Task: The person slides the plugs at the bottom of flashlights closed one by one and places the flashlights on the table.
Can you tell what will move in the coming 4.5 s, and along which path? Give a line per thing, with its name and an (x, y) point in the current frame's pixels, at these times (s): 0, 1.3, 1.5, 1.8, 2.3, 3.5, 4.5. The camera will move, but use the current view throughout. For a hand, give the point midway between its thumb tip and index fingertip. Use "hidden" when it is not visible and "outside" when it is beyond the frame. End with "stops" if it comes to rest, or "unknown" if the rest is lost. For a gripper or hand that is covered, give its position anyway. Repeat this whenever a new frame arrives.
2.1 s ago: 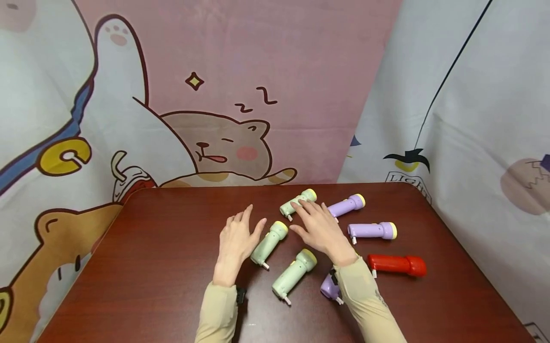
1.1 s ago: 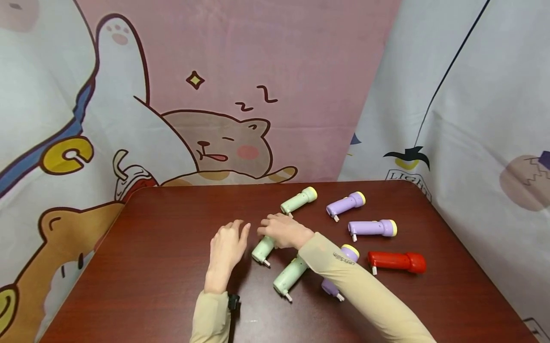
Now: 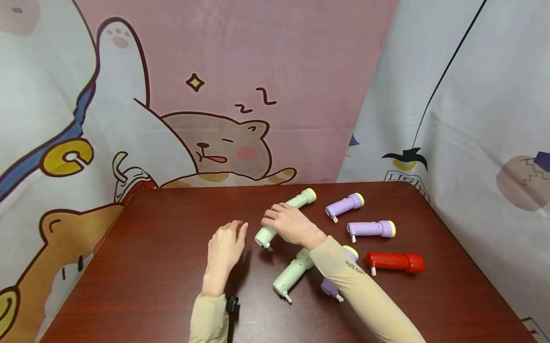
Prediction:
pale green flashlight: (271, 230) (288, 210) stops
left hand: (247, 224) (278, 220) (278, 221) stops
right hand: (272, 225) (291, 208) stops

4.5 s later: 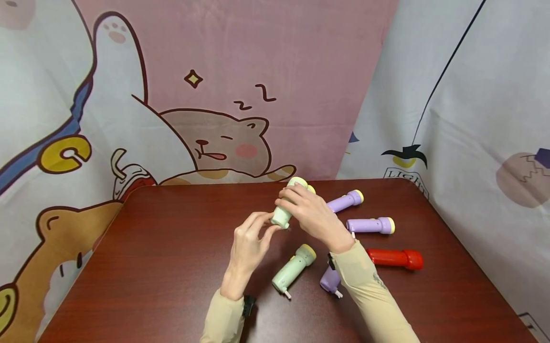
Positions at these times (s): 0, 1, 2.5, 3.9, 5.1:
pale green flashlight: (287, 205) (286, 206) (282, 205) (210, 208) hidden
left hand: (280, 222) (277, 220) (273, 220) (209, 212) (207, 213)
right hand: (290, 205) (290, 206) (286, 205) (211, 215) (194, 228)

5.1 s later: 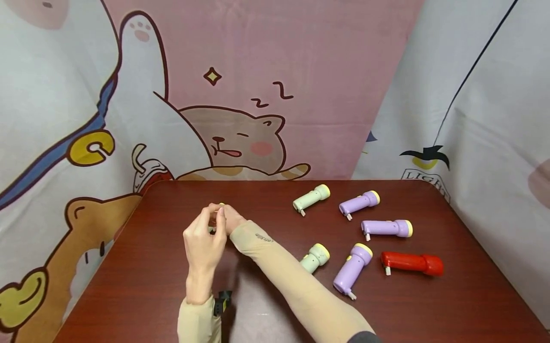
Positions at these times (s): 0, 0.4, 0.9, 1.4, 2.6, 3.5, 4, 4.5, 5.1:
pale green flashlight: (308, 266) (308, 266) (308, 266) (308, 266) (302, 262) (304, 219) (305, 212) stops
left hand: (223, 209) (226, 209) (242, 213) (270, 224) (278, 230) (291, 233) (299, 231) (303, 229) (304, 229)
right hand: (209, 223) (220, 216) (271, 223) (306, 254) (303, 254) (308, 220) (309, 209) (311, 208) (306, 207)

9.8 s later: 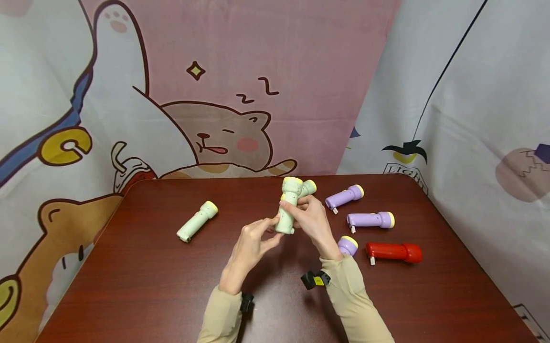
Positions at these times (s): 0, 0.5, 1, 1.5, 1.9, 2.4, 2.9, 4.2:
pale green flashlight: (288, 206) (286, 207) (282, 206) (273, 201) (248, 207) (223, 221) (218, 224) (216, 222)
left hand: (283, 228) (282, 231) (277, 227) (259, 218) (230, 211) (214, 209) stops
right hand: (290, 205) (289, 206) (284, 204) (274, 198) (248, 206) (220, 220) (216, 222) (222, 217)

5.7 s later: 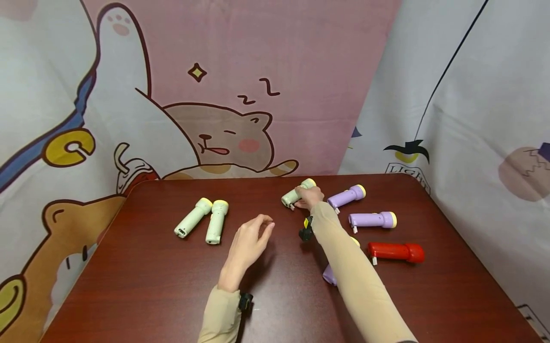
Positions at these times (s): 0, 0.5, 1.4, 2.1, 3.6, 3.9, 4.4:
pale green flashlight: (298, 192) (297, 191) (288, 182) (280, 194) (283, 199) stops
right hand: (302, 192) (300, 190) (290, 184) (282, 194) (284, 200) stops

